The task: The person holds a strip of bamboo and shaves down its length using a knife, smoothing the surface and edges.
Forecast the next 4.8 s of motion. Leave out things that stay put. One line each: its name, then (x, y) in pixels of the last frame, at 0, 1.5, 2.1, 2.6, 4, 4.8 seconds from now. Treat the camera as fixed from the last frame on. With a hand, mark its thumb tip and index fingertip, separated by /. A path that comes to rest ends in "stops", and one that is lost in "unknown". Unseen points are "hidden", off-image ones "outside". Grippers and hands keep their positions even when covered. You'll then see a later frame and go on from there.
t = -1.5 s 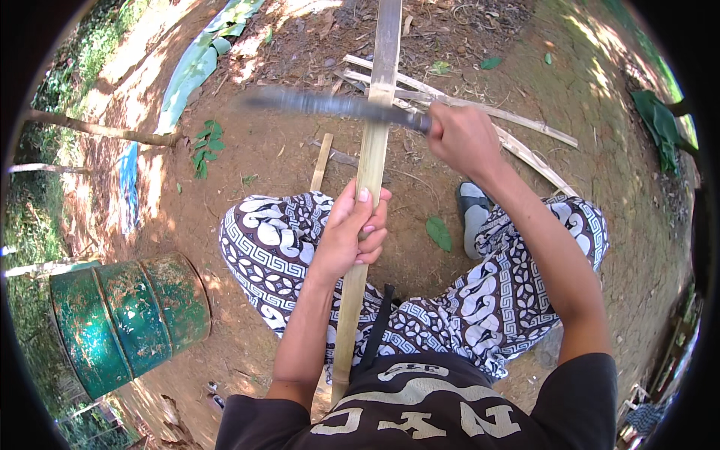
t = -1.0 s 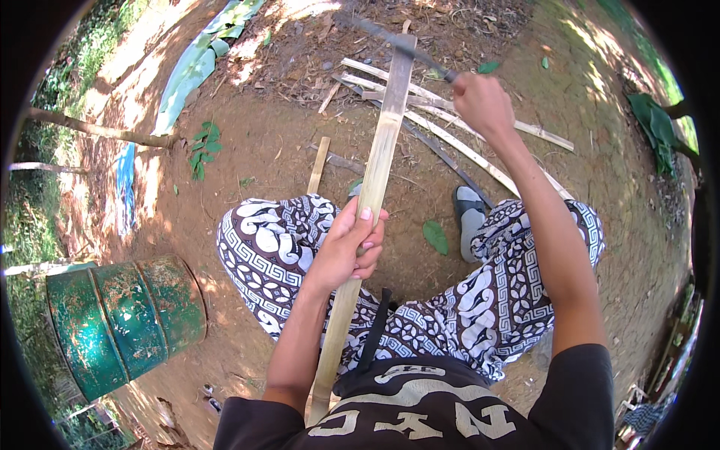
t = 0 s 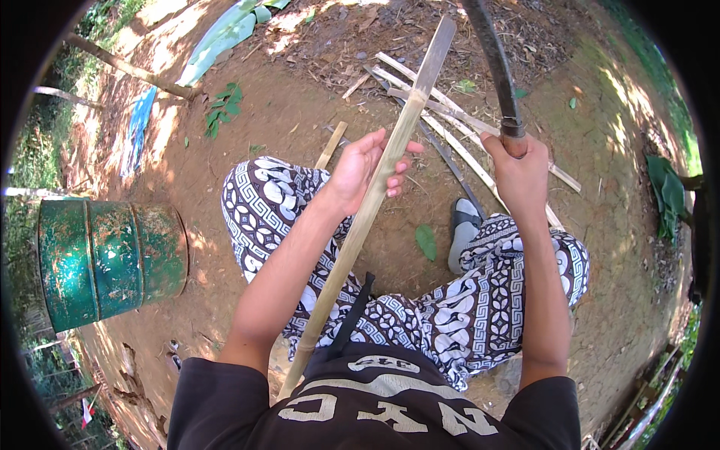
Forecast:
long flat bamboo strip: (377, 191) (383, 185) (381, 178) (381, 181) (417, 197) (384, 186)
machete with wooden handle: (498, 67) (381, 138) (348, 175) (347, 183) (521, 61) (375, 141)
left hand: (381, 130)/(419, 152) (388, 202)/(393, 204) (386, 195)/(389, 198) (383, 202)/(391, 204) (441, 131)/(458, 166) (406, 186)/(410, 187)
right hand: (487, 135)/(511, 161) (454, 162)/(463, 160) (418, 179)/(429, 176) (426, 178)/(431, 176) (499, 104)/(515, 138) (458, 175)/(463, 174)

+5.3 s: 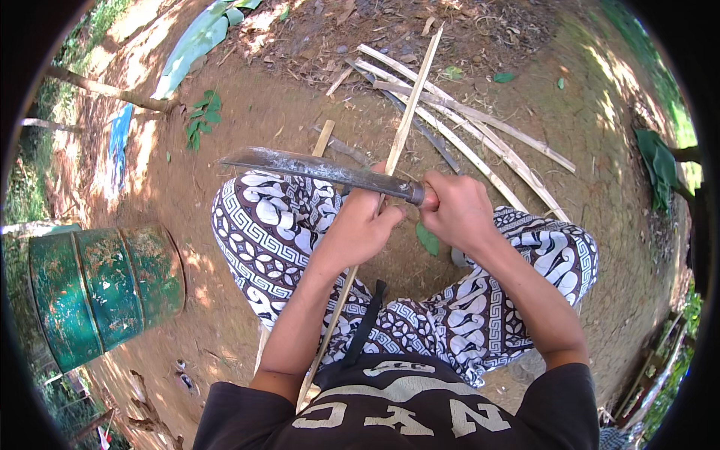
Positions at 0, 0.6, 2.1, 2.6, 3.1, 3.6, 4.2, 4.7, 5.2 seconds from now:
long flat bamboo strip: (380, 197) (384, 198) (389, 198) (394, 213) (390, 216) (373, 183) (395, 187) (388, 195) (381, 205)
machete with wooden handle: (347, 177) (354, 187) (396, 120) (441, 76) (557, 97) (518, 48) (373, 128) (367, 150) (403, 83)
left hand: (398, 205)/(396, 173) (408, 197)/(393, 170) (421, 173)/(411, 159) (424, 201)/(416, 182) (401, 222)/(396, 199) (377, 169)/(404, 163) (409, 168)/(421, 183) (402, 182)/(407, 189) (392, 179)/(405, 193)
right hand: (427, 200)/(435, 193) (430, 183)/(441, 179) (467, 126)/(479, 126) (506, 100)/(515, 101) (546, 104)/(547, 107) (503, 102)/(513, 113) (457, 159)/(466, 157) (444, 159)/(451, 155) (463, 126)/(466, 129)

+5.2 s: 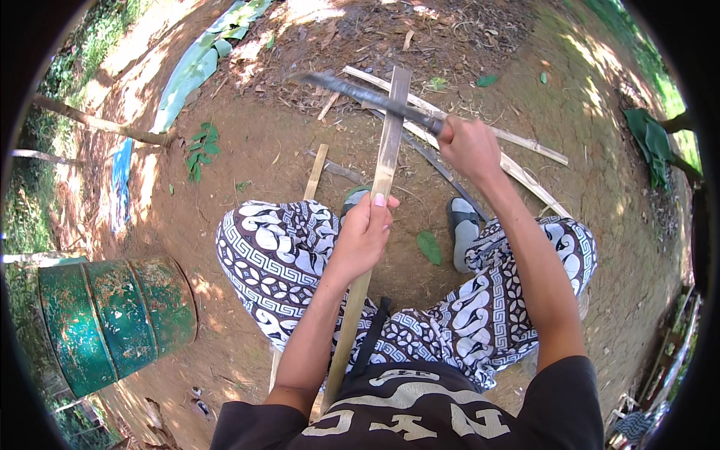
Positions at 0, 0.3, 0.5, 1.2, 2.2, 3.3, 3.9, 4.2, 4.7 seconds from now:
long flat bamboo strip: (375, 220) (371, 218) (372, 218) (377, 226) (381, 214) (375, 215) (383, 215) (398, 221) (391, 223)
machete with wooden handle: (385, 102) (355, 173) (359, 177) (467, 79) (367, 166) (416, 124) (389, 120) (400, 158) (398, 142)
left hand: (381, 196)/(396, 207) (379, 198)/(390, 206) (382, 200)/(387, 209) (384, 206)/(398, 213) (394, 203)/(400, 212) (385, 201)/(403, 208) (391, 192)/(410, 206) (410, 205)/(420, 211) (403, 202)/(410, 209)
right hand: (446, 136)/(450, 138) (425, 174)/(431, 172) (428, 171)/(434, 166) (485, 112)/(487, 123) (441, 158)/(447, 153) (466, 140)/(473, 147) (473, 147)/(483, 148) (468, 161)/(474, 156) (460, 150)/(466, 146)

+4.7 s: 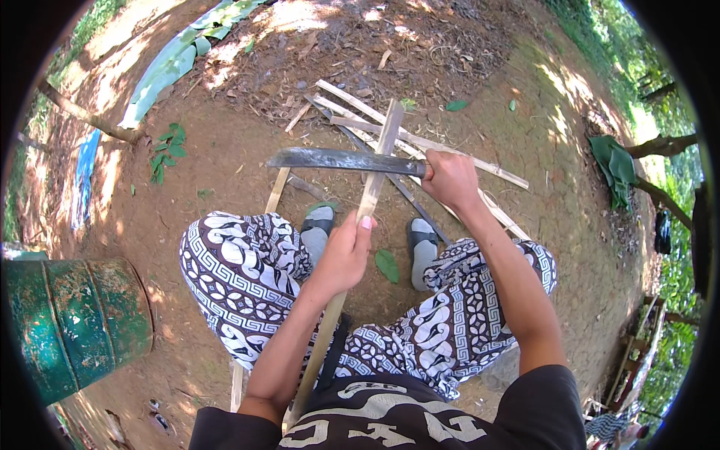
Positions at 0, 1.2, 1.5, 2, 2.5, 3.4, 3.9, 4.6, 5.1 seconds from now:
long flat bamboo strip: (356, 242) (341, 236) (341, 238) (347, 238) (344, 240) (342, 237) stops
machete with wooden handle: (366, 162) (330, 174) (325, 197) (340, 194) (325, 201) (403, 138) (322, 191) (383, 116) (327, 199)
left hand: (369, 222)/(374, 229) (350, 211)/(365, 215) (364, 226)/(365, 219) (360, 222)/(362, 218) (362, 224)/(366, 220) (355, 218)/(365, 218) (351, 215)/(360, 215) (348, 212)/(362, 218) (347, 213)/(362, 223)
right hand: (426, 173)/(431, 170) (409, 187)/(417, 185) (401, 199)/(403, 193) (412, 182)/(419, 179) (400, 197)/(405, 193) (430, 166)/(433, 170) (396, 198)/(402, 195) (431, 166)/(434, 170) (400, 198)/(407, 193)

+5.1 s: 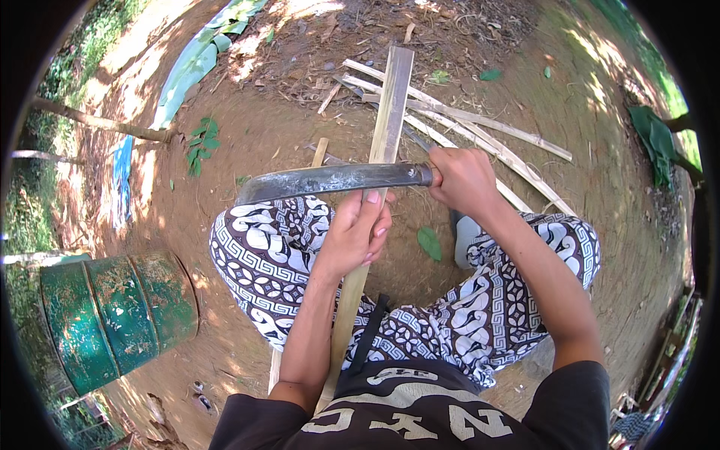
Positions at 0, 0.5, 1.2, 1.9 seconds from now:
long flat bamboo strip: (369, 214) (370, 211) (371, 215) (352, 215)
machete with wooden handle: (358, 177) (423, 62) (365, 170) (404, 87)
left hand: (375, 190)/(393, 199) (376, 193)/(393, 201) (380, 194)/(391, 200) (360, 188)/(378, 193)
right hand: (434, 172)/(441, 166) (478, 115)/(483, 118) (441, 157)/(447, 151) (463, 125)/(467, 131)

